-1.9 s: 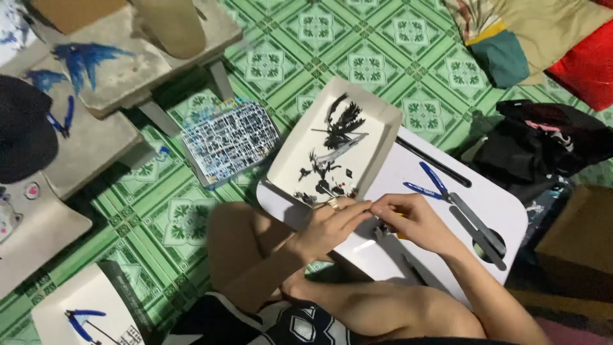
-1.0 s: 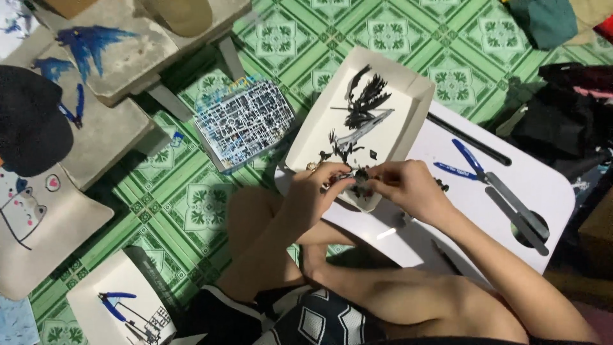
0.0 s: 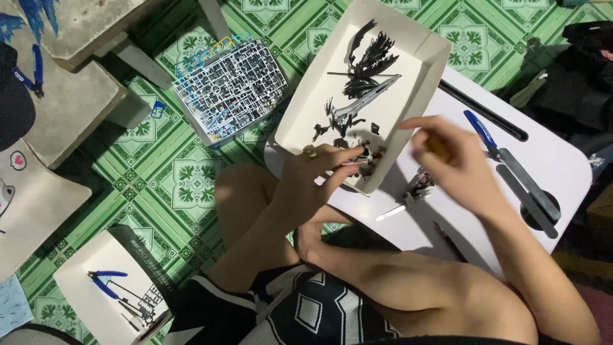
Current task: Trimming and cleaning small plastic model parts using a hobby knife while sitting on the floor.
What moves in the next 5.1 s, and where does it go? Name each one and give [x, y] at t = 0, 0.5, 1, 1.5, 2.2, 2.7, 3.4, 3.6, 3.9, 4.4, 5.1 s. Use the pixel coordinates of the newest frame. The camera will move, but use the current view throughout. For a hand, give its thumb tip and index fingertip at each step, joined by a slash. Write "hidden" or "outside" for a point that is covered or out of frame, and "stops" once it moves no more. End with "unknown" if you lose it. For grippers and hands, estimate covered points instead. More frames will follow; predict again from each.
yellow plastic part separator: [438, 147] [490, 192] [483, 194] [499, 196] [490, 198] [471, 210] [471, 218] [471, 216] [499, 201] [487, 196] [489, 194]
small white, red and black model part: [362, 153] [426, 195] [454, 197] [439, 192] [446, 192] [448, 196] [453, 200] [455, 199] [452, 189] stops
left hand: [355, 166]/[363, 149] [422, 202]/[433, 186] [451, 203]/[460, 193] [441, 200]/[445, 186] [446, 199]/[451, 185] [450, 201]/[453, 190] [449, 204]/[452, 191] [451, 206]/[457, 193] [455, 197]/[447, 187] [459, 195]/[460, 182] [457, 195]/[461, 178]
right hand: [418, 159]/[401, 127] [495, 166]/[491, 147] [479, 178]/[483, 157] [482, 195]/[510, 166] [493, 189]/[492, 186] [459, 199]/[462, 191] [463, 204]/[463, 204] [464, 200]/[463, 201] [498, 192]/[502, 170] [478, 196]/[482, 182] [480, 193]/[486, 178]

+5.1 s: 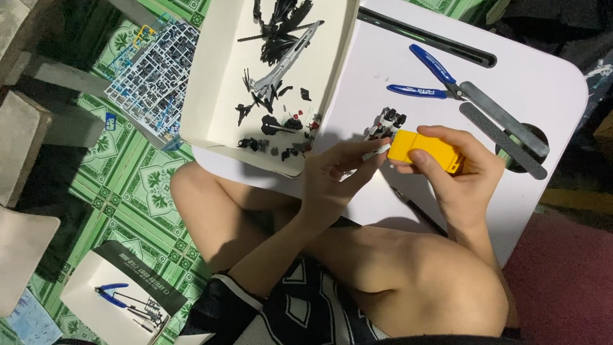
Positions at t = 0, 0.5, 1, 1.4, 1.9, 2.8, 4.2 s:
yellow plastic part separator: [425, 151] [418, 149] [427, 154] [422, 152] [412, 153] [435, 173] [439, 166]
small white, red and black model part: [375, 151] [380, 151] [343, 150] hidden hidden [393, 170] [395, 161]
left hand: [380, 162]/[381, 141] [378, 163]/[379, 142] [345, 158]/[343, 142] [284, 141]/[282, 131] [301, 163]/[300, 147] [391, 178]/[395, 162] [394, 170]/[396, 152]
right hand: [413, 152]/[420, 132] [409, 149]/[411, 131] [427, 141]/[416, 137] [421, 140]/[411, 136] [406, 149]/[402, 136] [420, 167]/[414, 156] [437, 155]/[430, 145]

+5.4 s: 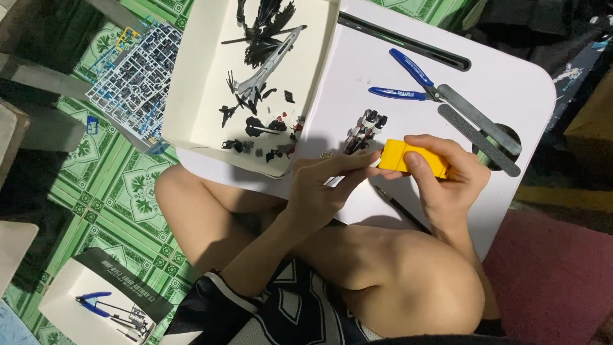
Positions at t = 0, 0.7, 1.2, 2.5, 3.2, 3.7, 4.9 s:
yellow plastic part separator: [414, 159] [412, 155] [409, 152] [401, 169] [396, 177] [394, 175] [399, 172]
small white, red and black model part: [374, 162] [375, 155] [375, 154] [363, 166] stops
left hand: [369, 169]/[373, 155] [374, 166]/[376, 151] [372, 169]/[375, 150] [362, 170]/[366, 158] stops
right hand: [406, 152]/[409, 140] [407, 147]/[406, 135] [406, 144]/[403, 133] [392, 166]/[399, 161] [384, 177]/[386, 167] [384, 172]/[382, 164] [389, 169]/[396, 155]

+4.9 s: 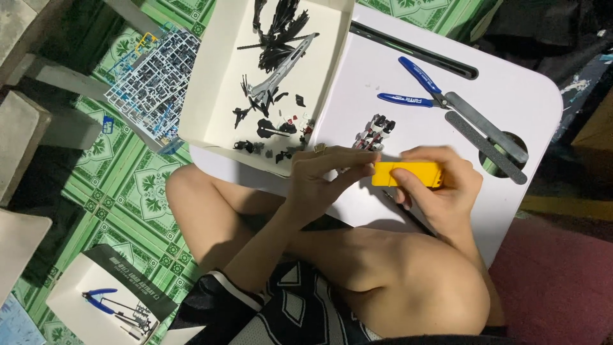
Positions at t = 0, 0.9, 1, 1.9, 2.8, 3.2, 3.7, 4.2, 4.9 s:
yellow plastic part separator: [407, 174] [430, 163] [431, 163] [417, 162] [408, 156] [422, 153] [422, 173] [422, 188] [422, 186]
small white, red and black model part: [369, 167] [385, 162] [386, 162] [374, 164] [372, 160] [376, 157] [370, 171] [372, 183] [375, 180]
left hand: [371, 168]/[373, 155] [384, 167]/[384, 154] [386, 170]/[387, 153] [374, 169]/[371, 160] [372, 165]/[374, 170] [372, 167]/[374, 155] [365, 180]/[368, 162] [369, 188]/[369, 180] [370, 187]/[375, 173]
right hand: [397, 171]/[404, 158] [426, 162]/[414, 144] [429, 159]/[415, 142] [404, 163]/[394, 151] [404, 152]/[390, 143] [418, 150]/[407, 136] [407, 177]/[400, 167] [398, 188]/[393, 182] [398, 188]/[390, 181]

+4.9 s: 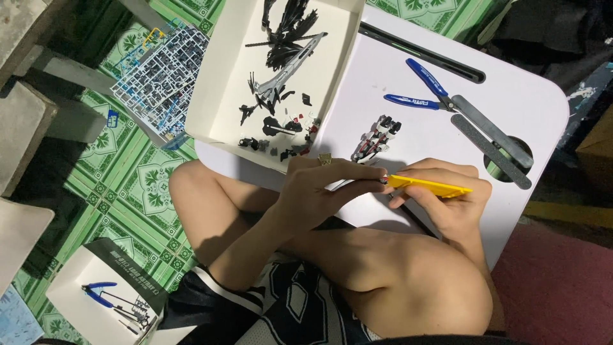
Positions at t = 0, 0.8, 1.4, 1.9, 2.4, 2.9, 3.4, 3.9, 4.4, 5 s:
yellow plastic part separator: [429, 187] [422, 182] [441, 172] [435, 174] [432, 173] [431, 175] [428, 179] [419, 178] [423, 177] [426, 172]
small white, red and black model part: [382, 179] [378, 180] [385, 169] [389, 154] [391, 154] [390, 154] [385, 158] [378, 158] [381, 161] [385, 157]
left hand: [378, 186]/[383, 172] [373, 185]/[379, 176] [382, 173]/[384, 163] [384, 160]/[385, 148] [385, 162]/[385, 148] [384, 166]/[383, 149] [379, 168]/[380, 151] [373, 168]/[374, 152] [379, 171]/[377, 153] [382, 168]/[380, 152]
right hand: [405, 188]/[396, 181] [401, 182]/[389, 186] [434, 175]/[415, 167] [432, 174]/[416, 155] [430, 175]/[414, 155] [425, 177]/[411, 158] [417, 178]/[402, 163] [403, 175]/[392, 165] [409, 176]/[395, 164] [412, 169]/[397, 155]

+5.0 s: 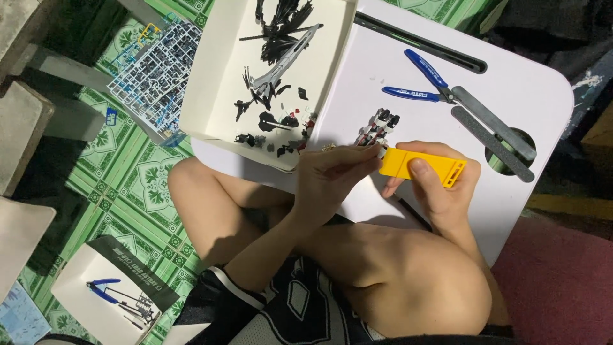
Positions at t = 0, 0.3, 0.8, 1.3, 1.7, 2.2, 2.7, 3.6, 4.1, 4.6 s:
yellow plastic part separator: [422, 167] [420, 166] [421, 166] [428, 166] [427, 163] [430, 162] [430, 168] [411, 176] stops
small white, red and black model part: [380, 151] [379, 151] [376, 154] [370, 157] [369, 159] [368, 160] [369, 164] [368, 170] [362, 168] [363, 172]
left hand: [377, 163]/[375, 147] [373, 163]/[373, 147] [378, 165]/[375, 146] [375, 162]/[374, 145] [365, 164]/[372, 146] [365, 167]/[369, 151] [361, 167]/[366, 159] [363, 172]/[368, 163] [366, 174]/[365, 160] [362, 178]/[363, 167]
right hand: [408, 164]/[393, 150] [402, 163]/[389, 149] [408, 162]/[397, 149] [416, 165]/[416, 147] [412, 165]/[424, 142] [418, 165]/[414, 157] [412, 172]/[411, 162] [390, 174]/[389, 170] [382, 173]/[383, 169] [389, 176]/[387, 172]

